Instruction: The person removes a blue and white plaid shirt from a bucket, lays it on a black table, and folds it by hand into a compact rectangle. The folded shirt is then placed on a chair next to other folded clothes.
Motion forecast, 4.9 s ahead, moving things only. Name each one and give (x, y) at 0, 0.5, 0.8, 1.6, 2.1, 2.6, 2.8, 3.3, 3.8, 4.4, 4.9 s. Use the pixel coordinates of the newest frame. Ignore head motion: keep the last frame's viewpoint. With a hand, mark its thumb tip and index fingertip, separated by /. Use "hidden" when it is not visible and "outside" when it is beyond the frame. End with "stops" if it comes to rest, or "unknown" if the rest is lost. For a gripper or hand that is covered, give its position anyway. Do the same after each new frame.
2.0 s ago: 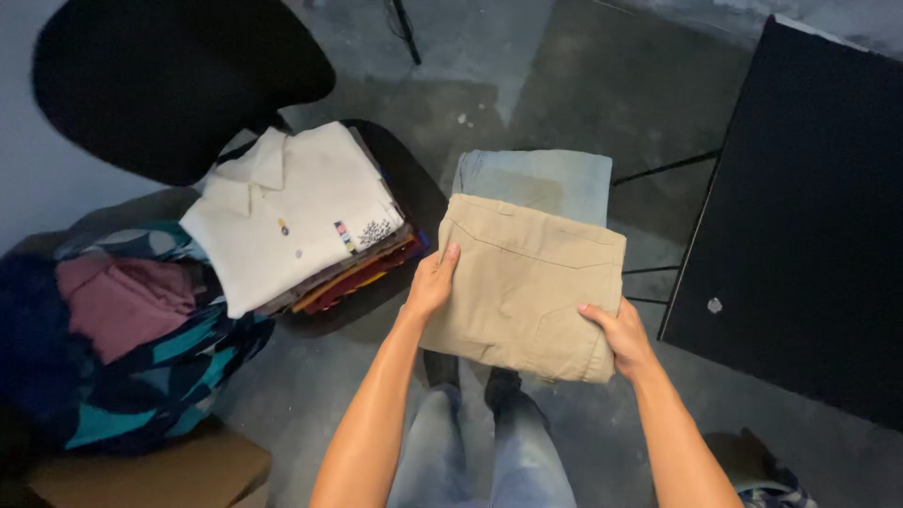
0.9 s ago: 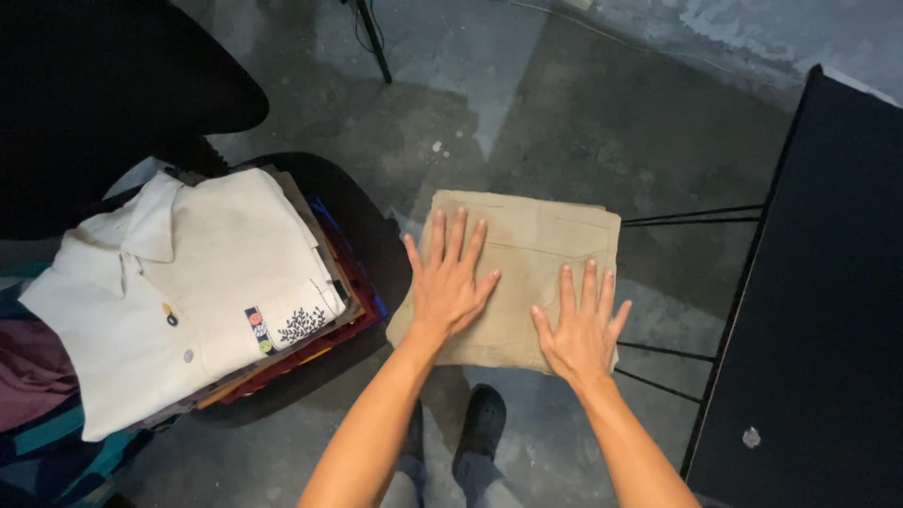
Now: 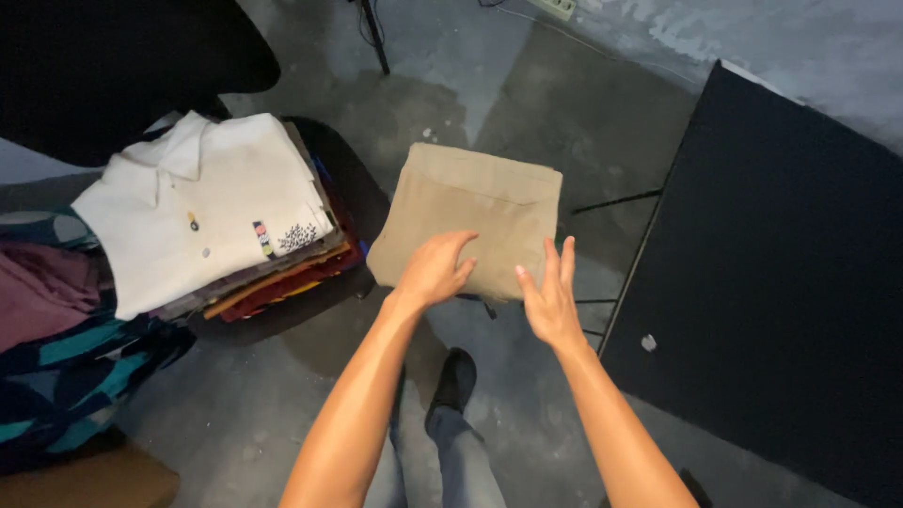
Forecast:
left hand: (473, 263)/(474, 233) (548, 404)/(554, 360) outside/(614, 481) outside outside outside outside outside outside outside outside
right hand: (520, 271)/(550, 239) (631, 420)/(666, 382) outside outside outside outside outside outside outside outside outside

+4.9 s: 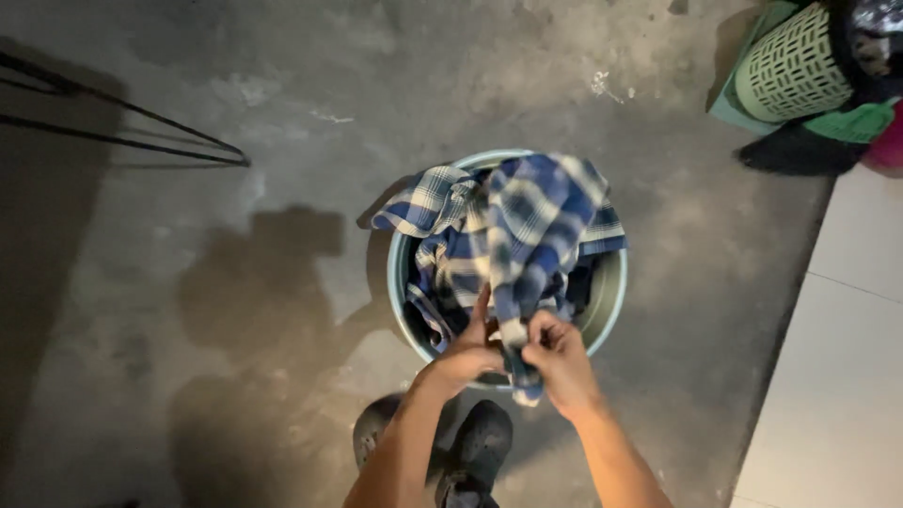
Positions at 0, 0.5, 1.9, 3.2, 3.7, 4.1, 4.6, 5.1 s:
blue and white plaid shirt: (511, 254) (496, 288) (582, 303) outside outside outside (292, 458) (211, 475)
left hand: (515, 361)/(489, 284) (503, 334)/(504, 326) (464, 406)/(476, 358) unknown
right hand: (523, 351)/(538, 347) (557, 411)/(543, 409) (768, 393)/(732, 351) outside outside unknown

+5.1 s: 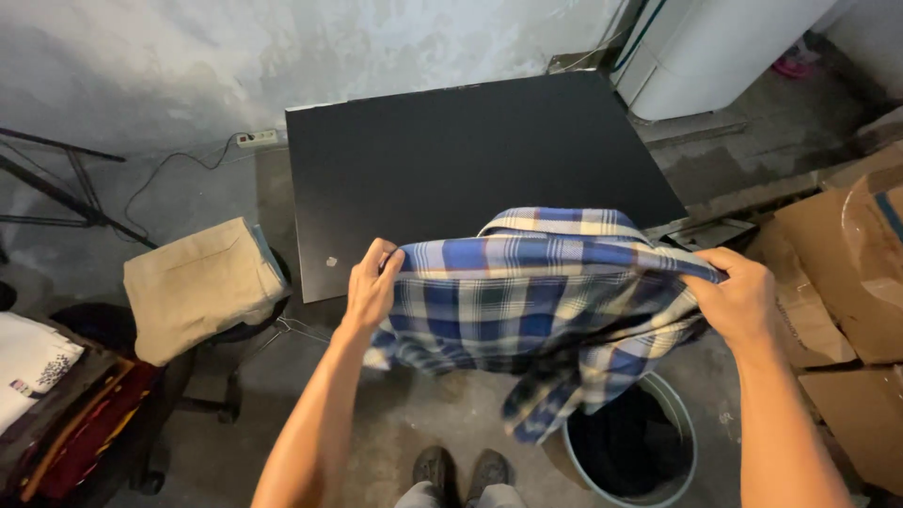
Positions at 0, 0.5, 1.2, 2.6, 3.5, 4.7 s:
blue and white plaid shirt: (536, 301) (500, 290) (511, 305) (537, 316) (523, 299) (583, 160)
left hand: (399, 250)/(395, 252) (378, 216)/(373, 213) (371, 242)/(362, 238) (381, 299)/(385, 277) (397, 241)/(392, 231) (434, 211)/(446, 170)
right hand: (677, 272)/(683, 257) (669, 308)/(665, 292) (682, 277)/(675, 277) (711, 280)/(723, 263) (690, 296)/(677, 304) (706, 25)/outside

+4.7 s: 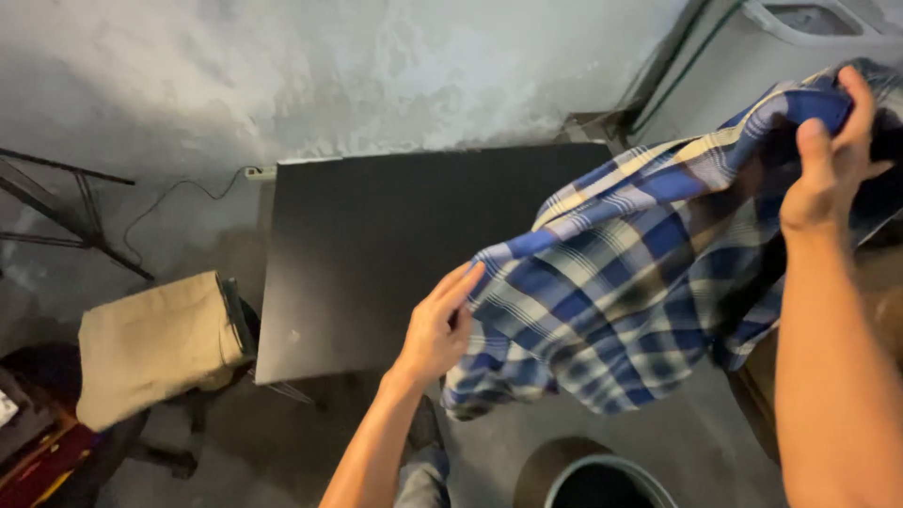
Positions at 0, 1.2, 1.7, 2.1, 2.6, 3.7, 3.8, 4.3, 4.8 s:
blue and white plaid shirt: (642, 268) (497, 245) (489, 248) (485, 246) (492, 266) (513, 299) (513, 299) (508, 300) (500, 278)
left hand: (465, 304)/(481, 264) (401, 310)/(380, 281) (397, 315)/(375, 321) (372, 310)/(372, 318) (348, 339)/(360, 359) (358, 426)/(356, 434) (364, 436)/(354, 435) (350, 394)/(328, 384) (351, 304)/(342, 296)
right hand: (809, 126)/(849, 71) (499, 186)/(512, 171) (590, 275)/(615, 254) (624, 289)/(647, 285) (663, 328)/(673, 326) (711, 399)/(731, 395) (709, 399)/(727, 393) (708, 351)/(724, 345) (637, 260)/(648, 249)

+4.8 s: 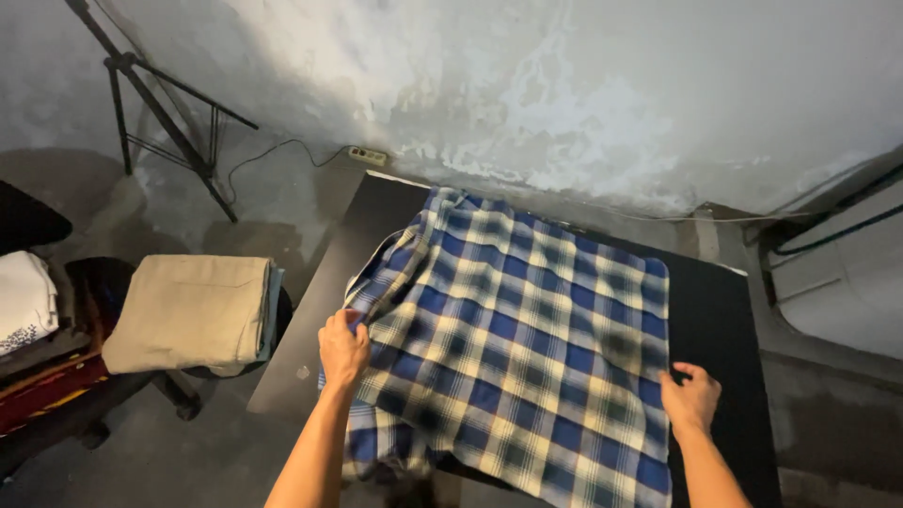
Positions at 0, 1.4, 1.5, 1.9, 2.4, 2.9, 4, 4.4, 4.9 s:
blue and white plaid shirt: (511, 346) (505, 267) (505, 266) (506, 270) (503, 257) (501, 258) (491, 254) (493, 254) (504, 271)
left hand: (360, 325)/(354, 314) (386, 206)/(383, 219) (383, 204)/(378, 218) (402, 220)/(410, 239) (424, 222)/(432, 228) (406, 219)/(409, 226) (409, 213)/(408, 219) stops
right hand: (662, 374)/(679, 367) (472, 235)/(472, 230) (470, 237)/(470, 230) (458, 236)/(462, 227) (435, 211)/(439, 222) (452, 212)/(455, 212) (463, 206)/(456, 192) (453, 208)/(457, 175) (484, 238)/(500, 211)

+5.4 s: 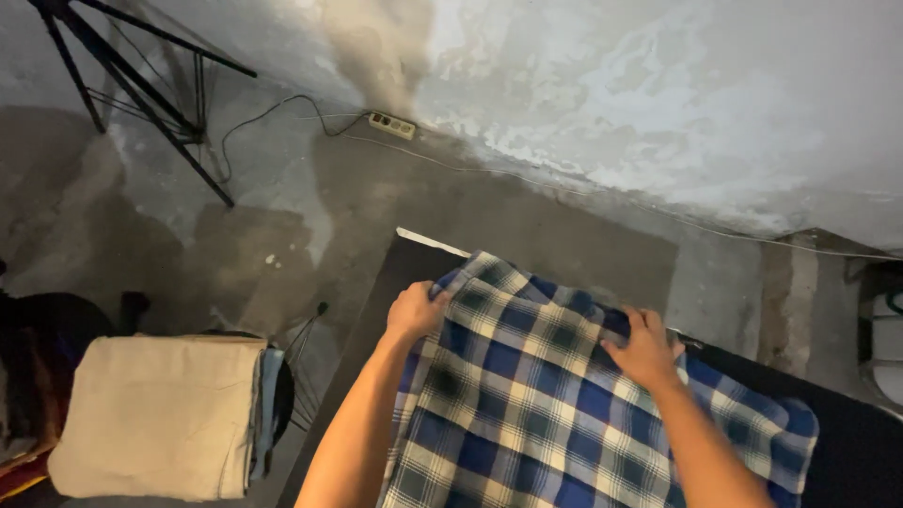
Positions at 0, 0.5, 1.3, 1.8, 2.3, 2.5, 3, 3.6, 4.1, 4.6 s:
blue and white plaid shirt: (571, 409) (564, 419) (581, 452) (582, 452) (590, 449) (597, 444) (593, 439) (563, 441) (518, 446) (501, 416)
left hand: (447, 297)/(438, 292) (466, 271)/(441, 245) (441, 261)/(457, 246) (439, 263)/(443, 247) (462, 251)/(445, 228) (471, 245)/(441, 226) (469, 232)/(468, 213) (428, 237)/(432, 224) (389, 363)/(397, 353) (412, 369)/(409, 340)
right hand: (605, 344)/(628, 305) (679, 390)/(701, 349) (809, 437)/(824, 416) (771, 433)/(811, 397) (758, 425)/(761, 384) (755, 426)/(762, 393) (747, 419)/(759, 406) (760, 428)/(765, 416) (696, 475)/(699, 456) (548, 317)/(565, 306)

